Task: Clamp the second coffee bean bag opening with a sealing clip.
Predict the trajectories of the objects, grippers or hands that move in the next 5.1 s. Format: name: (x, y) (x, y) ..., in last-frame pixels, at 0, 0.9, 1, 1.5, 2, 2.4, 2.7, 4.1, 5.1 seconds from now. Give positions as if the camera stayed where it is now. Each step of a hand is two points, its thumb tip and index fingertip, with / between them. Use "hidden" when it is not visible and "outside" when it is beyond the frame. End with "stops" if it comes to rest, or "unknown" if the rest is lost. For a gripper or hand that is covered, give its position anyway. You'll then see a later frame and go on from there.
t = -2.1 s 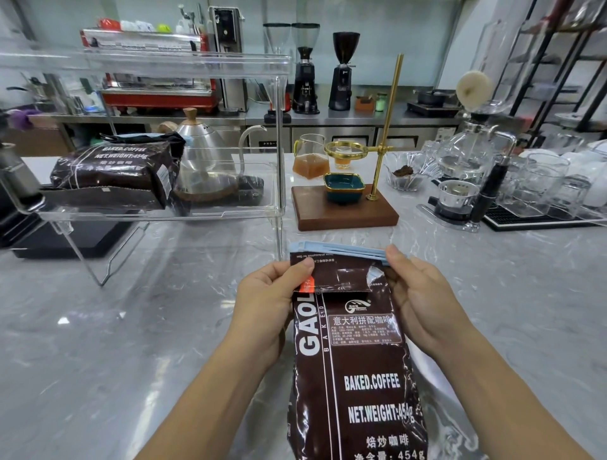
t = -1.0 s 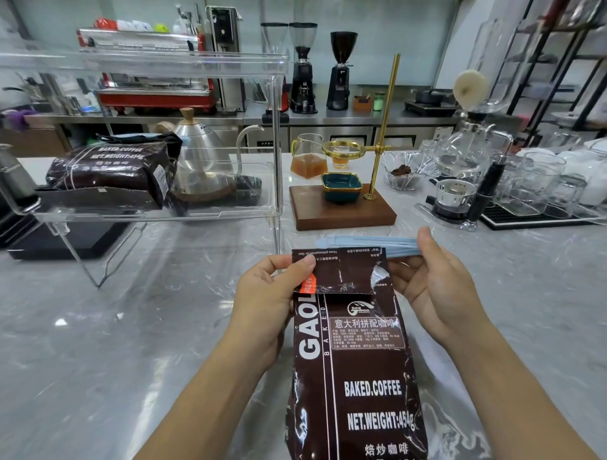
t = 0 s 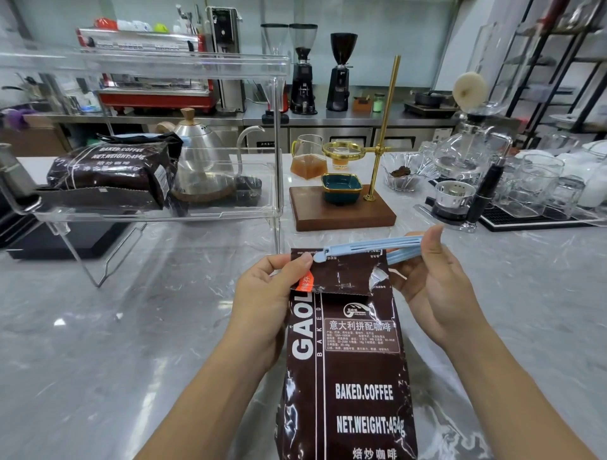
dark brown coffee bean bag: (345, 362) (337, 356) (338, 355) (341, 356) (351, 358) (356, 358) (358, 360) (360, 363) (397, 281)
light blue sealing clip: (374, 247) (355, 245) (356, 244) (351, 251) (349, 252) (349, 253) (348, 255) (347, 261) (415, 215)
left hand: (316, 259)/(305, 263) (301, 243)/(298, 254) (298, 243)/(298, 254) (297, 245)/(305, 253) (317, 248)/(326, 255) (313, 246)/(329, 265) (313, 247)/(329, 265) (285, 244)/(323, 259) (377, 226)/(355, 207)
right hand: (431, 227)/(396, 236) (411, 238)/(378, 239) (407, 240)/(381, 240) (388, 247)/(386, 251) (386, 249)/(375, 241) (383, 249)/(374, 243) (381, 251)/(371, 244) (377, 250)/(362, 252) (453, 212)/(457, 199)

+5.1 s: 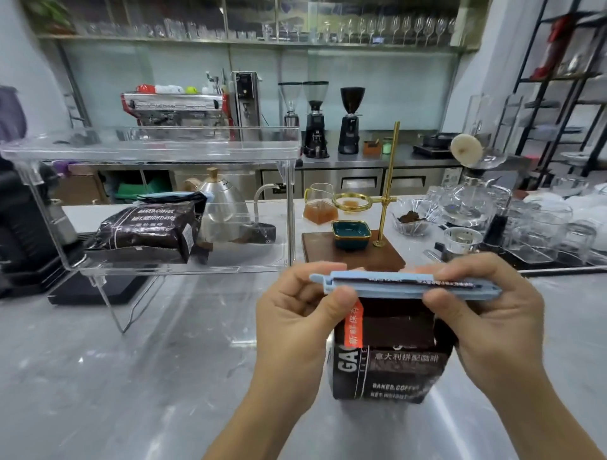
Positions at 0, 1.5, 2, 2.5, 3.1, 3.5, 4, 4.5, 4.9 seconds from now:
dark brown coffee bean bag: (393, 346) (398, 390) (410, 415) (408, 426) (427, 438) (419, 434) (410, 392) (392, 367) (366, 339)
light blue sealing clip: (406, 285) (429, 359) (425, 374) (414, 378) (432, 385) (426, 386) (430, 354) (386, 272) (353, 235)
left hand: (372, 298)/(355, 274) (360, 339)/(364, 319) (400, 376)/(387, 345) (393, 390)/(387, 355) (383, 358)/(396, 355) (373, 346)/(387, 360) (389, 364)/(396, 324) (401, 393)/(378, 340) (376, 360)/(357, 322)
right hand: (437, 286)/(443, 272) (466, 368)/(478, 361) unknown

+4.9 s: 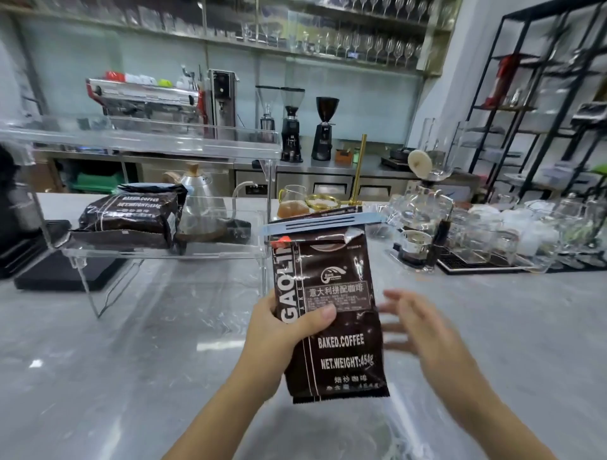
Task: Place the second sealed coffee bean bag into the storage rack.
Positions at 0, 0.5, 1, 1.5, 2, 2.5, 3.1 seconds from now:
dark brown coffee bean bag: (329, 308) (269, 330) (197, 318) (190, 250) (198, 200) (208, 198) (212, 200)
light blue sealing clip: (322, 224) (257, 233) (189, 222) (186, 176) (212, 161) hidden hidden
left hand: (336, 323)/(322, 297) (275, 329)/(265, 310) (193, 301)/(160, 288) (196, 321)/(166, 239) (194, 241)/(184, 200) (208, 232)/(194, 212) (199, 227)/(209, 225)
right hand: (398, 300)/(377, 295) (291, 397)/(295, 340) (209, 373)/(223, 339) (183, 301)/(225, 249) (192, 226)/(222, 188) (204, 219)/(220, 200) (215, 219)/(213, 201)

